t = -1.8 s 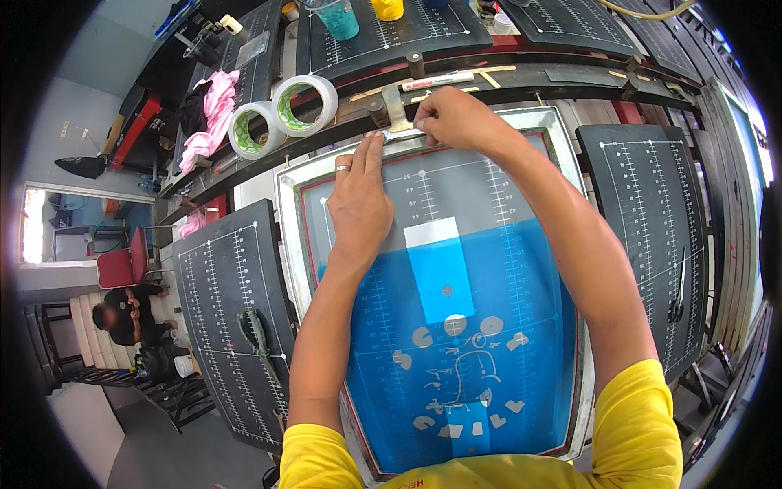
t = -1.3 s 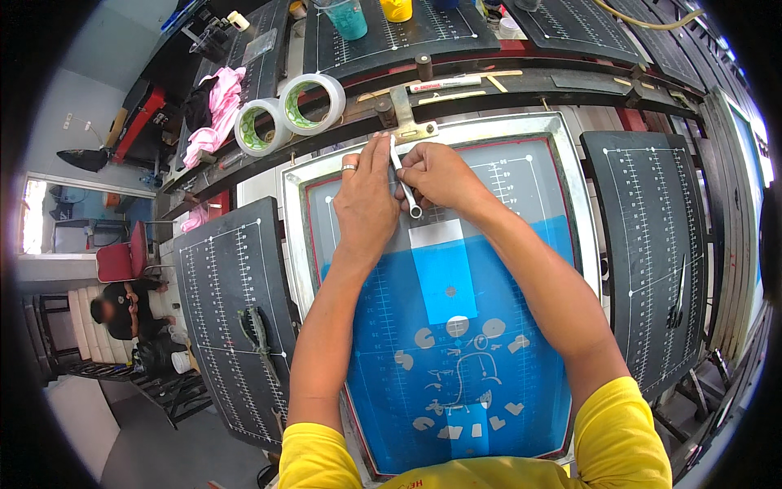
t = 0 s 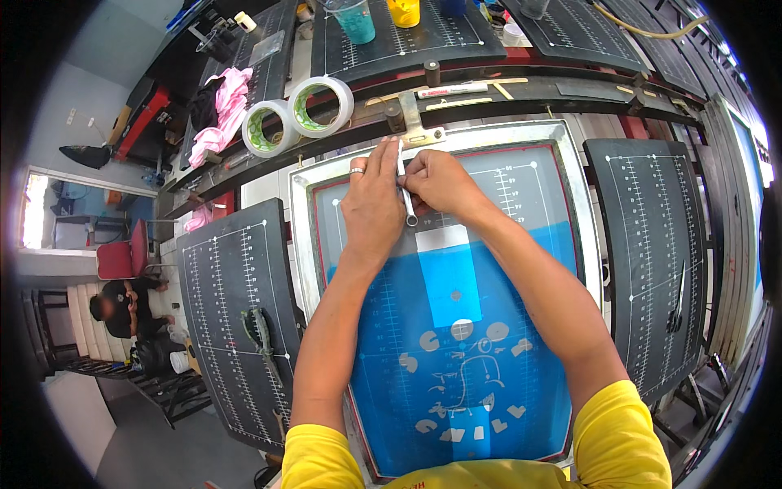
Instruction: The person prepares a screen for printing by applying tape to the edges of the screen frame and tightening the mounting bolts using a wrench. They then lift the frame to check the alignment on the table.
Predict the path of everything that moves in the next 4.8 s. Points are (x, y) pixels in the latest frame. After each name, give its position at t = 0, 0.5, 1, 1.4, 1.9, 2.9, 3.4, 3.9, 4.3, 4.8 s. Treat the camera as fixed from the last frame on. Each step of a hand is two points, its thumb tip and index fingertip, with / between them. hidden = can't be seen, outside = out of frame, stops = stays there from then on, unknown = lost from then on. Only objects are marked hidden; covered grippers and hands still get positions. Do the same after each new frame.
silver combination wrench: (406, 186) (432, 151) (428, 141) (427, 129) (420, 146) (427, 147) (421, 178) (427, 166) (431, 146) (428, 132)
right hand: (401, 177)/(407, 180) (447, 148)/(445, 155) (437, 131)/(437, 136) (433, 120)/(435, 122) (430, 140)/(430, 140) (436, 139)/(433, 142) (416, 170)/(417, 171) (437, 166)/(435, 169) (443, 138)/(441, 141) (432, 122)/(431, 126)

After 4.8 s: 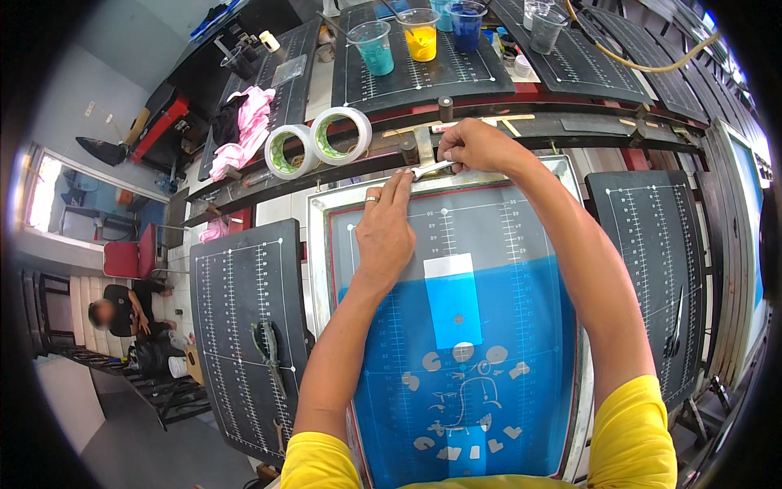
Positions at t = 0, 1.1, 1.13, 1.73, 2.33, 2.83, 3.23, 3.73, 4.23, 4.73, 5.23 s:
silver combination wrench: (440, 165) (442, 185) (443, 181) (438, 158) (424, 153) (419, 194) (434, 205) (442, 176) (437, 184) (435, 205) (431, 215)
right hand: (444, 156)/(443, 159) (457, 181)/(450, 180) (456, 179)/(450, 178) (447, 149)/(442, 152) (429, 143)/(427, 147) (426, 198)/(425, 197) (440, 200)/(434, 199) (452, 168)/(446, 170) (442, 178)/(438, 180) (439, 199)/(435, 195) (436, 216)/(429, 225)

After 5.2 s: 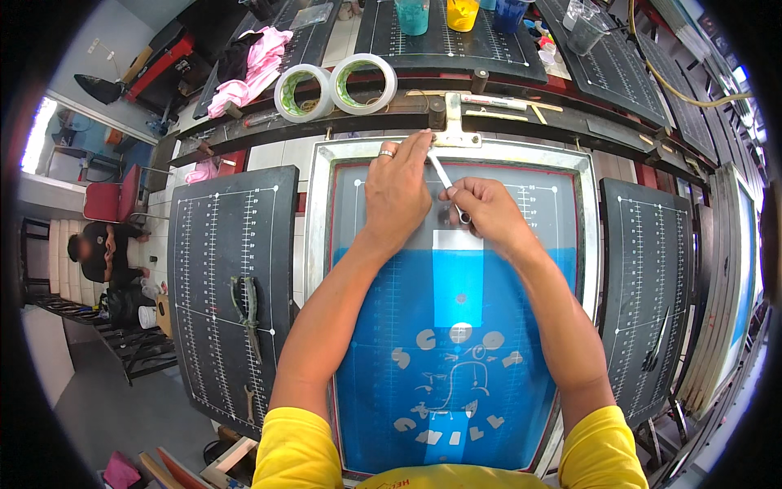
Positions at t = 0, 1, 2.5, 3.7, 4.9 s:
silver combination wrench: (447, 185) (470, 132) (473, 146) (472, 160) (471, 161)
left hand: (417, 167)/(428, 133) (431, 159)/(429, 133) stops
right hand: (454, 187)/(443, 195) (471, 137)/(460, 141) (483, 145)/(501, 165) (481, 157)/(506, 180) (481, 161)/(500, 187)

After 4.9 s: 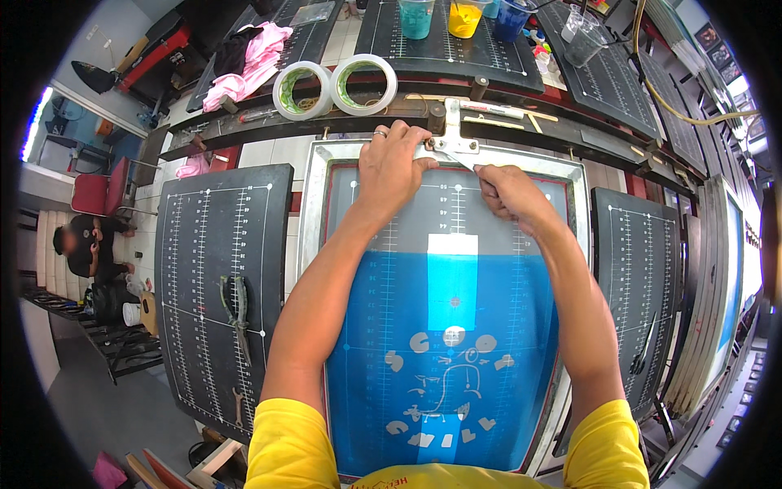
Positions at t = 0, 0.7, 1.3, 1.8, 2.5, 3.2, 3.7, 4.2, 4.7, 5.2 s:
silver combination wrench: (469, 166) (470, 150) (449, 168) (472, 156) (465, 143) (445, 170) (468, 159) (468, 154) (463, 149) (445, 164)
right hand: (479, 167)/(497, 193) (479, 144)/(505, 161) (459, 173)/(461, 200) (480, 158)/(500, 180) (472, 135)/(493, 152) (449, 174)/(444, 192) (471, 162)/(471, 185) (474, 153)/(479, 177) (469, 145)/(477, 161) (454, 174)/(443, 185)

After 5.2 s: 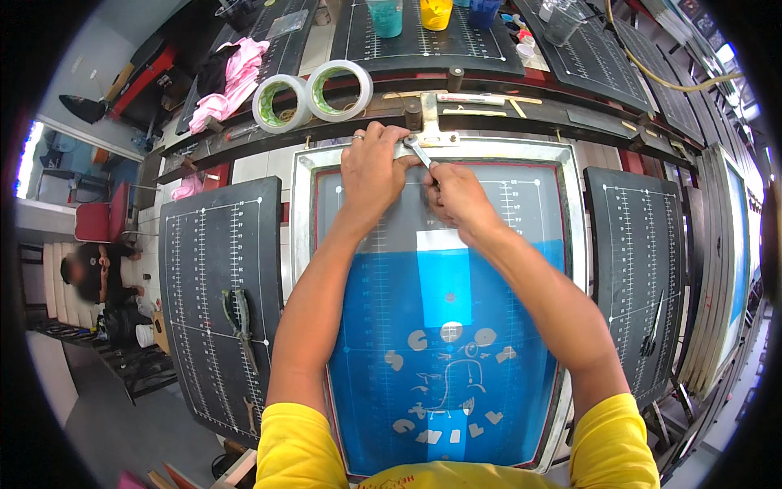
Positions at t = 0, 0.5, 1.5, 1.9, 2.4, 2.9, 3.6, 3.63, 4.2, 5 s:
silver combination wrench: (425, 160) (474, 126) (501, 163) (489, 158) (488, 137) (471, 165) (447, 144) (448, 143) (442, 148) (419, 163)
right hand: (436, 169)/(426, 181) (476, 126)/(457, 124) (512, 166)/(508, 185) (500, 156)/(498, 174) (497, 131)/(498, 144) (484, 169)/(470, 182) (459, 138)/(460, 154) (459, 135)/(460, 151) (452, 141)/(455, 161) (421, 170)/(411, 177)

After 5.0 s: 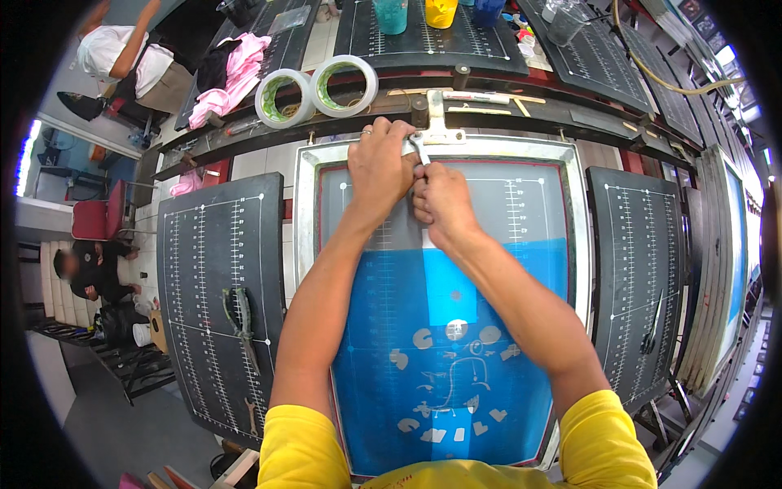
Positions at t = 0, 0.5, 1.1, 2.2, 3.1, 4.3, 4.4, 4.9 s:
silver combination wrench: (424, 159) (566, 218) (624, 342) (624, 353) stops
aluminium printing screen with blue mesh: (450, 304) (450, 304) (450, 304) (430, 296) (436, 299) (442, 307) stops
left hand: (414, 155)/(409, 133) (412, 156)/(403, 130) (298, 378)/(290, 356) (307, 406)/(312, 395) (315, 426)/(317, 417) (314, 431)/(314, 416) (314, 429)/(314, 414) (317, 423)/(314, 404)
right hand: (425, 167)/(415, 173) (566, 243)/(547, 235) (625, 355)/(632, 345) (564, 394)/(559, 381) (568, 394)/(567, 378) stops

